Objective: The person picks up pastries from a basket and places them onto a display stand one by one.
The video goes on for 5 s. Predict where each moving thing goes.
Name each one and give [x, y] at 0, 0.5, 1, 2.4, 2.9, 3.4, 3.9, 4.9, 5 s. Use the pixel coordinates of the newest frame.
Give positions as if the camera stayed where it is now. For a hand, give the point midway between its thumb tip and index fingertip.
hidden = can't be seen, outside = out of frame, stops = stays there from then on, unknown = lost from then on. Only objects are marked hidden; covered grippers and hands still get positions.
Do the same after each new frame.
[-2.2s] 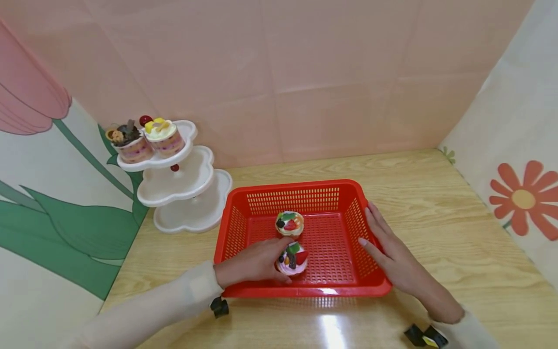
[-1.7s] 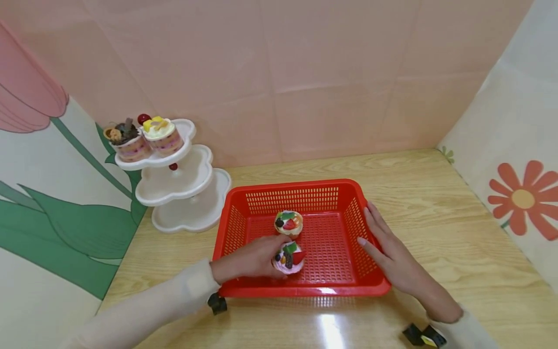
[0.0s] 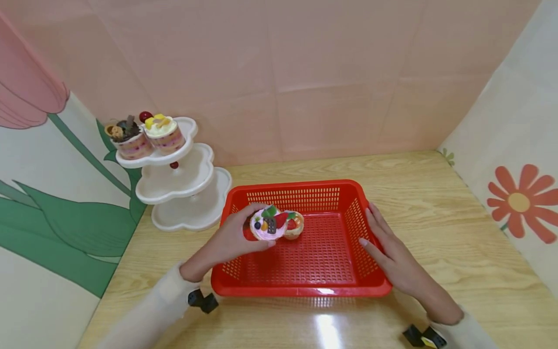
pink-frosted fruit cupcake: [269, 224] [253, 211] [234, 203] [169, 187] [154, 184] stops
left hand: [283, 227] [269, 214] [250, 204] [183, 187] [167, 182] [161, 178] [163, 179] [142, 179] [141, 179]

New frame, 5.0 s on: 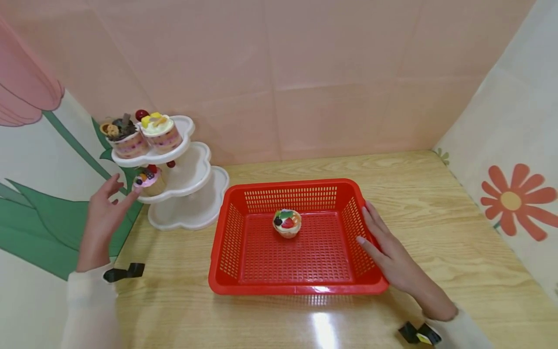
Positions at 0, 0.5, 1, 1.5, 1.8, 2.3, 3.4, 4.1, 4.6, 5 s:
left hand: [137, 179] [121, 180] [164, 190] [238, 210] [260, 214] [276, 216] [297, 195] [298, 212] [294, 220] [296, 225]

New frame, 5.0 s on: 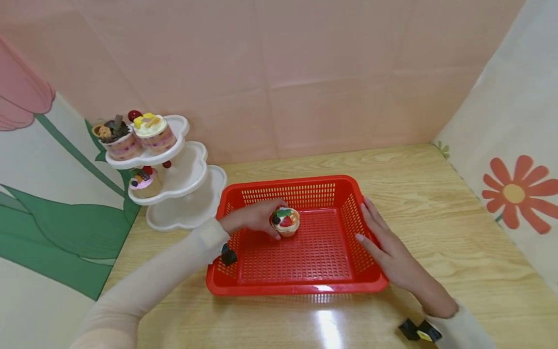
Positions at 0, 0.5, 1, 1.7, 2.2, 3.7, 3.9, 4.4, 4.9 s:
white cream fruit tart: [286, 222] [286, 222] [287, 220] [288, 219] [286, 218] [289, 205] [285, 200] [274, 194] [252, 186]
left hand: [295, 224] [297, 223] [299, 221] [297, 221] [297, 221] [301, 209] [297, 203] [285, 198] [264, 189]

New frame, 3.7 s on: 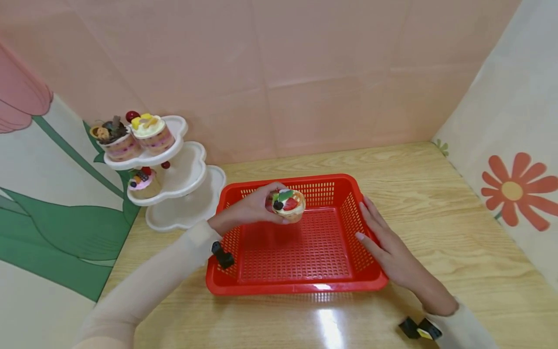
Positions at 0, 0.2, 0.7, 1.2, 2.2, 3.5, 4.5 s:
white cream fruit tart: [289, 205] [284, 200] [273, 194] [251, 186] [209, 181] [180, 169] [179, 170]
left hand: [300, 208] [296, 203] [285, 198] [263, 188] [221, 183] [195, 168] [193, 168]

